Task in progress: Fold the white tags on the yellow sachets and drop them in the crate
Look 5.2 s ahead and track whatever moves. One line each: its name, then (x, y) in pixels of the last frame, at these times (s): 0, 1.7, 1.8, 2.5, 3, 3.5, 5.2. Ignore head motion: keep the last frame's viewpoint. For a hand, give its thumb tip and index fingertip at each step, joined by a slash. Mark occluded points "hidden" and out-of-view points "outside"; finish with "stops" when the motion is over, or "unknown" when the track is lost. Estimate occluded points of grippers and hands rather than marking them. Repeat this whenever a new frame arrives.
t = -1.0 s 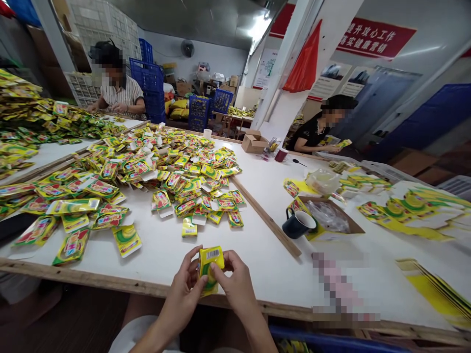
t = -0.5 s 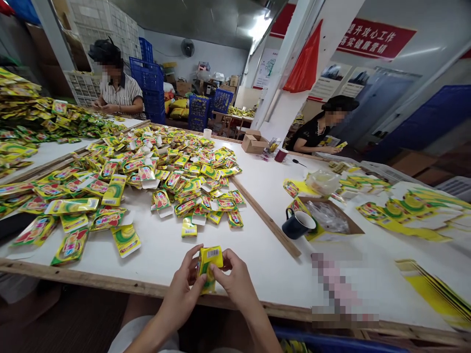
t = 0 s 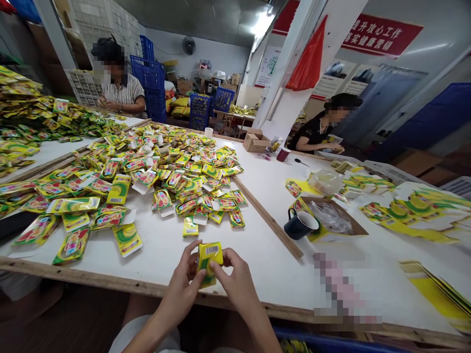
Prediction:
yellow sachet: (109, 217) (134, 236) (148, 247) (167, 271) (203, 274) (202, 274) hidden
yellow sachet: (127, 238) (154, 251) (167, 265) (200, 255) (216, 247) stops
yellow sachet: hidden (140, 220) (156, 226) (175, 233) stops
yellow sachet: (119, 189) (123, 206) (137, 212) (157, 221) stops
left hand: (208, 265)/(202, 241) (135, 208)/(130, 201) (150, 213)/(146, 206) (164, 266)/(169, 261) (201, 266)/(204, 251) (199, 264)/(206, 259) (218, 252)/(223, 239)

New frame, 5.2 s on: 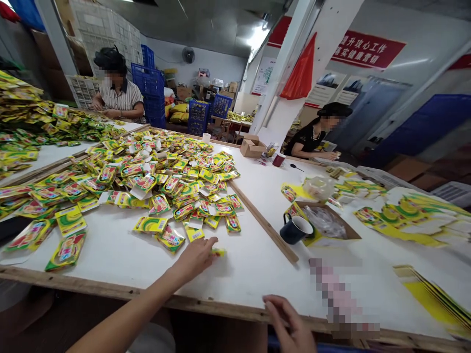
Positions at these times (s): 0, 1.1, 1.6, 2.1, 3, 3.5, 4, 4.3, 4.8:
yellow sachet: (215, 253) (206, 282) (205, 281) hidden hidden hidden hidden hidden hidden
yellow sachet: (171, 238) (171, 238) (171, 238) (169, 237) (188, 263) (196, 278) stops
left hand: (213, 257)/(219, 244) (207, 263)/(210, 260) (205, 265)/(210, 264) (182, 271)/(187, 242) (188, 260)/(182, 245) (195, 270)/(194, 257) (199, 259)/(200, 253) (198, 259)/(200, 257) (197, 263)/(200, 263)

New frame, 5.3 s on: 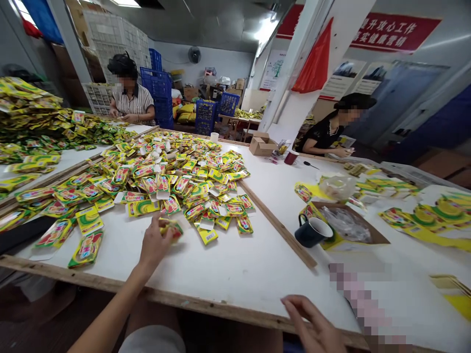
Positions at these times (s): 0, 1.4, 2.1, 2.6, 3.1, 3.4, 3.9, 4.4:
yellow sachet: (170, 229) (212, 277) (205, 278) (205, 279) hidden hidden hidden hidden
yellow sachet: (172, 228) (172, 228) (172, 228) (172, 228) (167, 230) (196, 275) (217, 279) (216, 280)
left hand: (172, 226)/(167, 211) (212, 272)/(212, 256) (207, 259)/(209, 256) (206, 266)/(210, 261) (171, 240)/(173, 224) (200, 277)/(203, 262) (212, 272)/(213, 257) (213, 266)/(217, 255)
right hand: (286, 305)/(285, 303) (222, 263)/(218, 263) (212, 260)/(211, 259) (214, 263)/(209, 262) unknown

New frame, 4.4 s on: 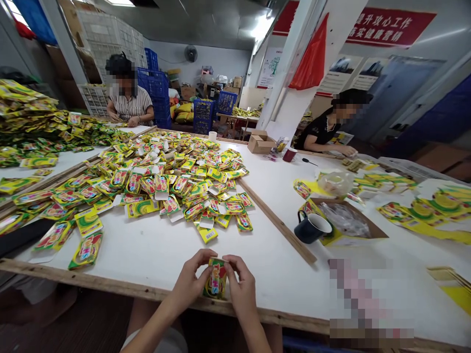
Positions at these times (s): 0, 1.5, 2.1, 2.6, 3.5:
yellow sachet: (208, 233) (198, 238) (219, 270) (216, 279) (215, 279)
left hand: (213, 265)/(217, 255) (205, 253)/(207, 247) (216, 266)/(211, 249) (215, 274)/(217, 261) (217, 258)/(216, 258)
right hand: (226, 263)/(224, 256) (276, 295)/(277, 306) (229, 264)/(234, 256) (226, 269)/(224, 262) (223, 257)/(222, 261)

